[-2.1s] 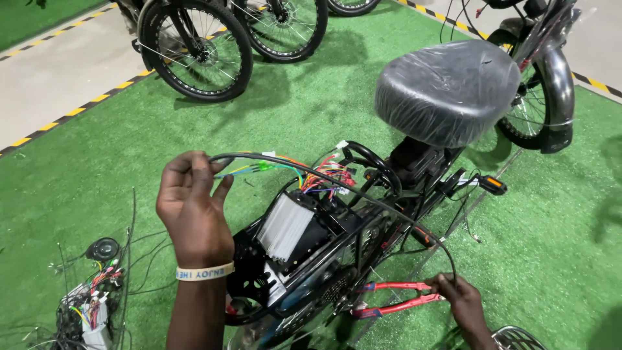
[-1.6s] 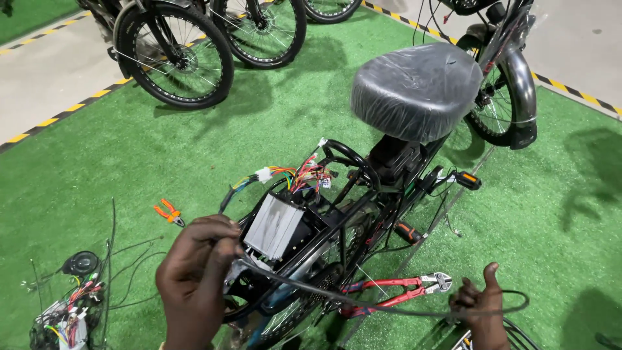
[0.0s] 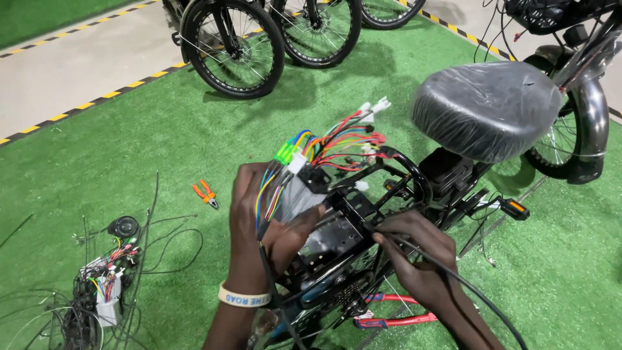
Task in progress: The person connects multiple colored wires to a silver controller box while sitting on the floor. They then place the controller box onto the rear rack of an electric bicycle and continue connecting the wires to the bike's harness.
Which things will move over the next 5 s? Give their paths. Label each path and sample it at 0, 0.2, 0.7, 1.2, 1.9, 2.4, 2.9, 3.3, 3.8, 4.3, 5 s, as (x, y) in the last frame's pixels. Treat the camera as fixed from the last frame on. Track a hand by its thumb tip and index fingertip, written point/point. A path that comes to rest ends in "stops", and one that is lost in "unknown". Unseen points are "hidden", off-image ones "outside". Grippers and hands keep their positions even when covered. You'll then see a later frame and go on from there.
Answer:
silver controller box with colored wires: (296, 199) (283, 223) (277, 227) (281, 226) (284, 235) (283, 236) (290, 240) (272, 230) (286, 229) (299, 229) (273, 260)
long black cable: (457, 277) (419, 283) (361, 297) (391, 292) (381, 298) (363, 295) (374, 312) (371, 273) (301, 254) hidden hidden
left hand: (321, 214)/(293, 169) (303, 242)/(278, 199) (302, 242)/(273, 204) (304, 240)/(276, 202) (303, 254)/(279, 212) (304, 250)/(274, 215) (311, 259)/(284, 215) (288, 253)/(266, 206) (299, 251)/(283, 210) (313, 250)/(292, 209) (287, 287)/(264, 238)
right hand: (375, 236)/(377, 229) (356, 243)/(349, 232) (337, 259)/(338, 255) (350, 223)/(354, 226) (378, 220)/(367, 205) (360, 218)/(356, 200) (367, 214)/(368, 207) (468, 282)/(476, 279) (379, 237)/(368, 214) (394, 238)/(401, 216) (397, 233)/(395, 214)

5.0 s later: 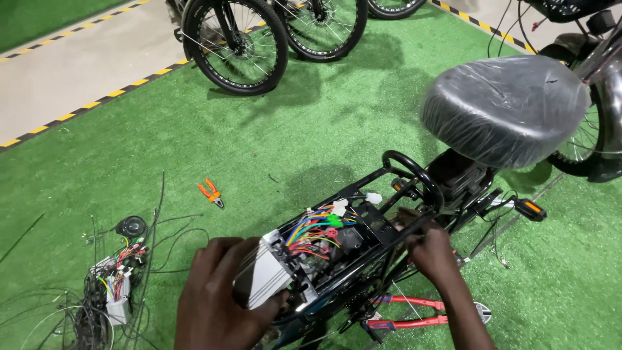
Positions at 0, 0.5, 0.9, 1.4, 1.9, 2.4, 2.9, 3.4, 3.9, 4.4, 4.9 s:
silver controller box with colored wires: (266, 272) (317, 272) (293, 266) (292, 290) stops
white plug on black lead: (373, 198) (373, 198) (366, 194) (355, 187) (315, 167) (313, 198) (339, 204) (342, 188) (340, 192) (333, 200) (313, 182)
left hand: (283, 300)/(259, 246) (338, 301)/(317, 239) (327, 287)/(291, 239) (344, 229)/(327, 198) (313, 178)/(316, 178) (324, 204)/(328, 208) (346, 213)/(345, 194) (331, 202)/(334, 198) (330, 206)/(331, 203) (330, 213)/(330, 208) (317, 196)/(327, 193)
right hand: (406, 236)/(403, 216) (408, 202)/(397, 185) (379, 206)/(379, 194) (362, 194)/(357, 180) (352, 231)/(349, 211) (366, 246)/(365, 228) (387, 240)/(381, 224) (388, 226)/(371, 212) (379, 218)/(363, 221) (355, 214)/(351, 223) (354, 211)/(347, 187)

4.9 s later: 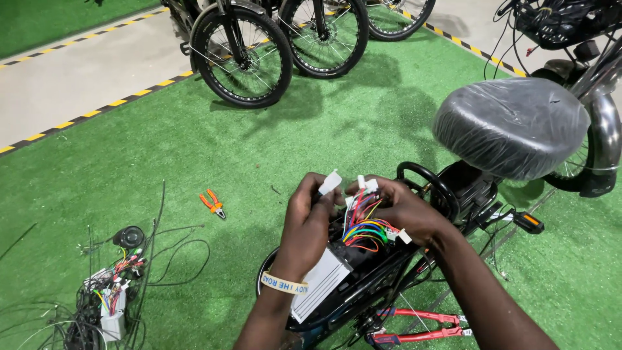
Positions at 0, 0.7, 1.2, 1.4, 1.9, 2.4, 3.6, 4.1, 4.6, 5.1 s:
white plug on black lead: (329, 183) (336, 173) (332, 191) (329, 190) (347, 200) (340, 201) (344, 214) stops
left hand: (332, 197)/(341, 194) (334, 192)/(339, 190) (337, 203)/(342, 193) (342, 209)/(344, 196) (333, 205)/(334, 205) (337, 211)/(340, 201) (341, 221)/(343, 208) stops
right hand: (361, 214)/(355, 192) (384, 215)/(379, 191) (349, 214)/(345, 193) (349, 220)/(347, 202) (375, 220)/(374, 202) (371, 222)/(367, 207) (363, 218)/(359, 208) (361, 219)/(354, 212) (358, 217)/(354, 209) (356, 219)/(353, 209)

